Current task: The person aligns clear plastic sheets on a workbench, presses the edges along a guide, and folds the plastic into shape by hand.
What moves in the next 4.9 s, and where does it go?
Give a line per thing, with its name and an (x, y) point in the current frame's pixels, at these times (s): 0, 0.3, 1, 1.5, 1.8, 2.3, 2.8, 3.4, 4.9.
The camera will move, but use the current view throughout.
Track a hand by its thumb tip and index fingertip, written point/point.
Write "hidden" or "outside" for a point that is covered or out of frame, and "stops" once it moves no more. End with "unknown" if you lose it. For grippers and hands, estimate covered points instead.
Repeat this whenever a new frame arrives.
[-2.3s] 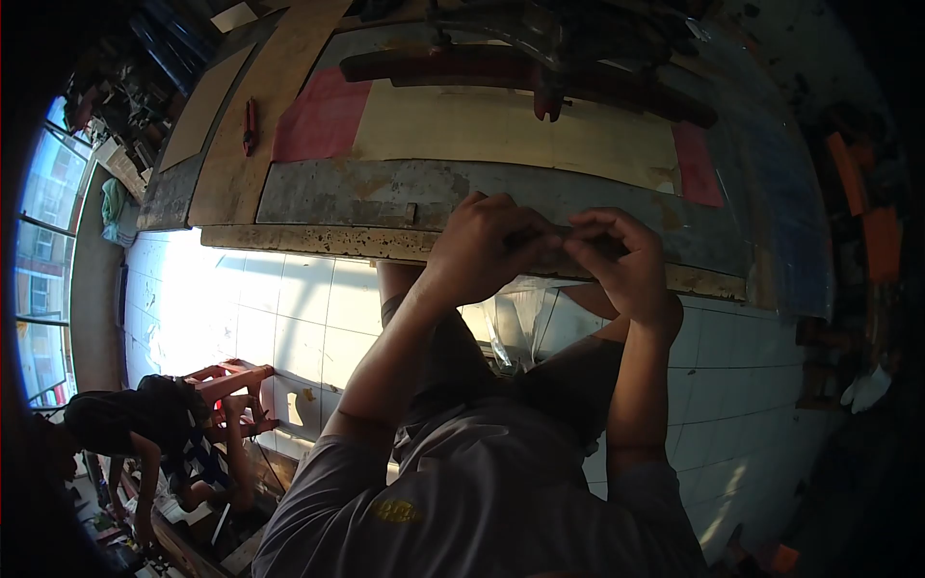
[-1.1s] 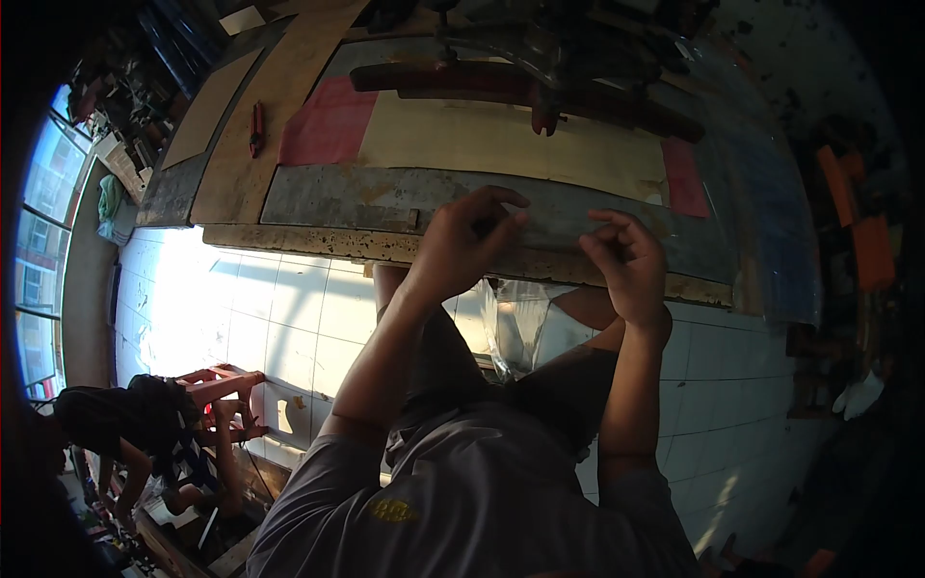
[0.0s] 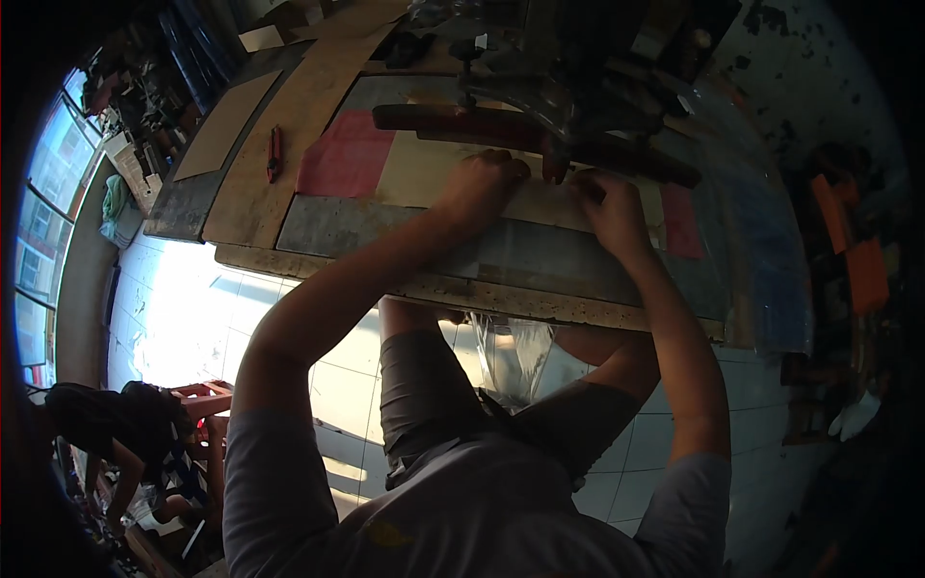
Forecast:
clear plastic sheet cover: (520, 296) (532, 272) (533, 261) (530, 267) (530, 266) (533, 265) stops
left hand: (520, 181)/(524, 174) (512, 186)/(526, 177) (532, 215)/(523, 169) (540, 219)/(529, 177) stops
right hand: (575, 190)/(574, 182) (579, 190)/(575, 180) (556, 212)/(568, 179) (556, 210)/(568, 177) (556, 205)/(568, 180) stops

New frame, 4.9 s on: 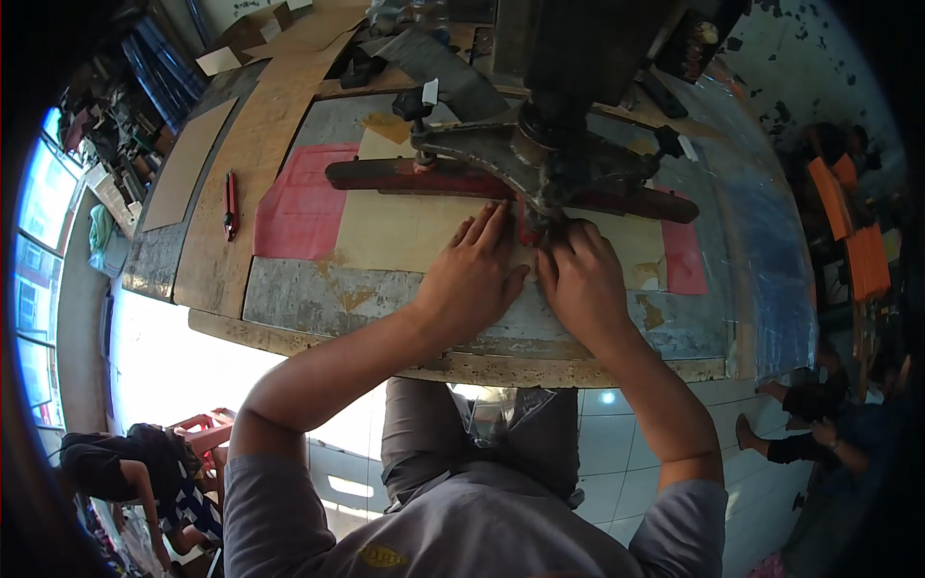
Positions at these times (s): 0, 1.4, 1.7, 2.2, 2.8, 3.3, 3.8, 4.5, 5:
clear plastic sheet cover: (520, 332) (513, 379) (510, 384) (508, 388) (508, 388) stops
left hand: (520, 269)/(507, 216) (483, 390)/(491, 357) (483, 396)/(491, 357) (483, 399)/(491, 357) (483, 399)/(490, 358) (483, 397)/(490, 358) stops
right hand: (544, 254)/(556, 220) (554, 379)/(554, 350) stops

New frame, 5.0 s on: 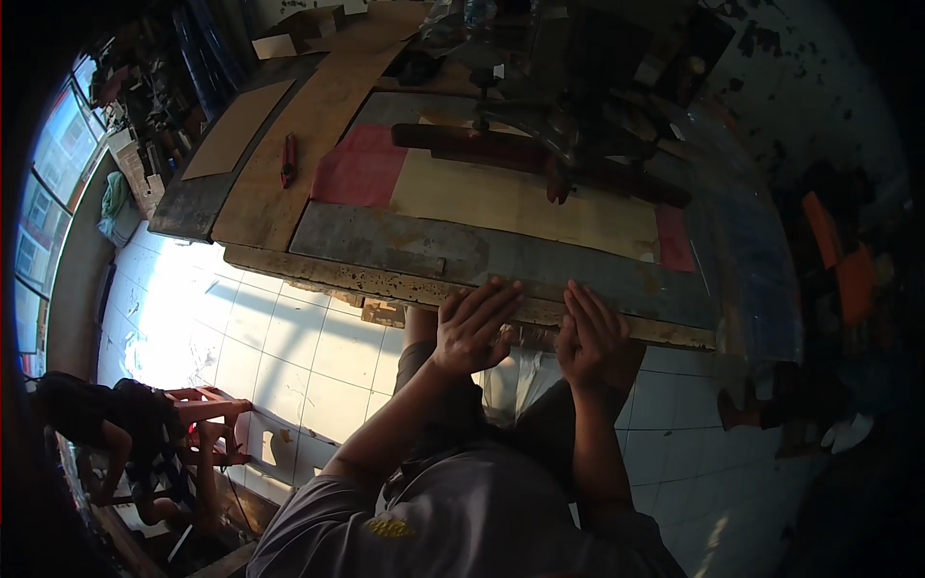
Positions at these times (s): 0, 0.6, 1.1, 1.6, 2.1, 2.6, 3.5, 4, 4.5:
clear plastic sheet cover: (526, 325) (524, 332) (531, 333) (529, 349) (552, 358) (578, 400) (570, 401) (558, 397) (542, 397)
left hand: (509, 325)/(517, 296) (508, 321)/(517, 296) (511, 325)/(523, 299) (509, 326)/(521, 299) (508, 330)/(513, 302) (558, 403)/(530, 388) (512, 420)/(532, 423) (533, 342)/(557, 368) (543, 361)/(555, 374)
right hand: (570, 316)/(570, 294) (534, 290)/(554, 251) (546, 314)/(568, 273) (531, 387)/(539, 379) (577, 391)/(577, 387) (623, 431)/(626, 422) (601, 416)/(609, 401) (575, 433)/(591, 415) (605, 414)/(611, 403)

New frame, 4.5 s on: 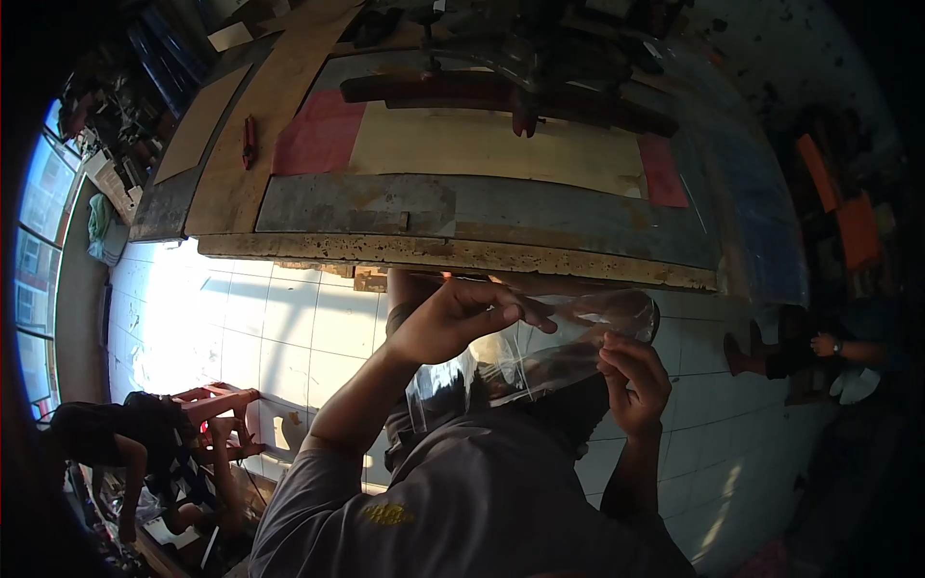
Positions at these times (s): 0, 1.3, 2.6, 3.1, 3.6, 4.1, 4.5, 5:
clear plastic sheet cover: (523, 351) (538, 359) (551, 357) (545, 349) (549, 364) (541, 325) (543, 311) (545, 311)
left hand: (516, 311)/(533, 325) (550, 336)/(562, 333) (535, 354)/(534, 330) (453, 309)/(441, 274) (463, 299)/(459, 268) (445, 198)/(444, 167) (436, 194)/(448, 189) (449, 218)/(440, 188)
right hand: (598, 366)/(603, 353) (549, 366)/(576, 303) (584, 333)/(588, 324) (661, 332)/(659, 324) (696, 314)/(687, 309) (651, 217)/(648, 215) stops

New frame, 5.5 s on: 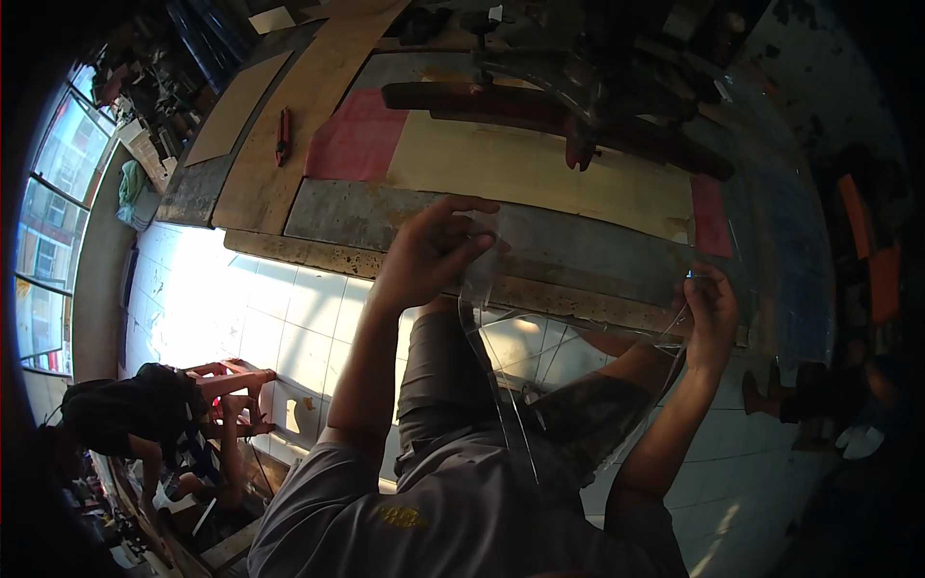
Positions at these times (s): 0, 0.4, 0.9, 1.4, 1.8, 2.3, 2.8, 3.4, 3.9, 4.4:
clear plastic sheet cover: (571, 354) (571, 350) (569, 347) (570, 347) (568, 346) (568, 345) (567, 347) (564, 344) (562, 340) (551, 343)
left hand: (487, 245)/(486, 205) (494, 260)/(486, 201) (486, 242)/(480, 196) (488, 257)/(473, 209) (486, 256)/(468, 211) (486, 247)/(479, 215) (478, 243)/(467, 240) (474, 244)/(462, 230) (471, 236)/(478, 209) (448, 208)/(443, 175)

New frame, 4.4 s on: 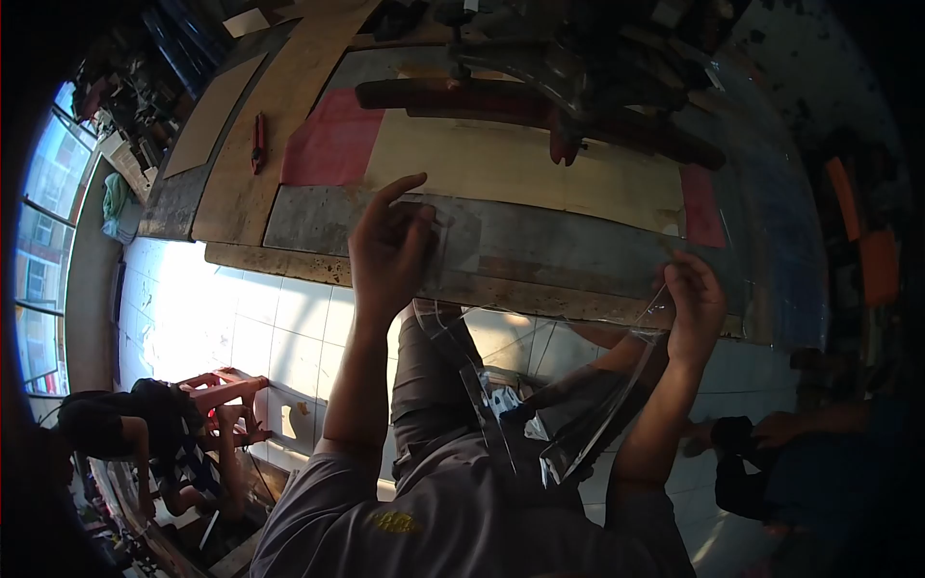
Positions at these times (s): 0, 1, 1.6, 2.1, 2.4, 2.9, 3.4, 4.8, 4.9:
clear plastic sheet cover: (542, 347) (546, 345) (563, 322) (581, 275) (578, 270) (578, 274) (584, 256) (571, 239) (571, 237)
left hand: (428, 212)/(421, 178) (428, 216)/(423, 183) (445, 171)/(447, 157) (444, 161)/(453, 151) (448, 174)/(450, 164) (462, 196)/(463, 163) (479, 182)/(472, 142) (473, 177)/(468, 139) (473, 176)/(468, 139)
right hand: (670, 271)/(673, 253) (675, 263)/(674, 251) (653, 197)/(656, 190) (642, 189)/(646, 178) (638, 192)/(647, 178) (651, 234)/(648, 200) (654, 215)/(649, 177) stops

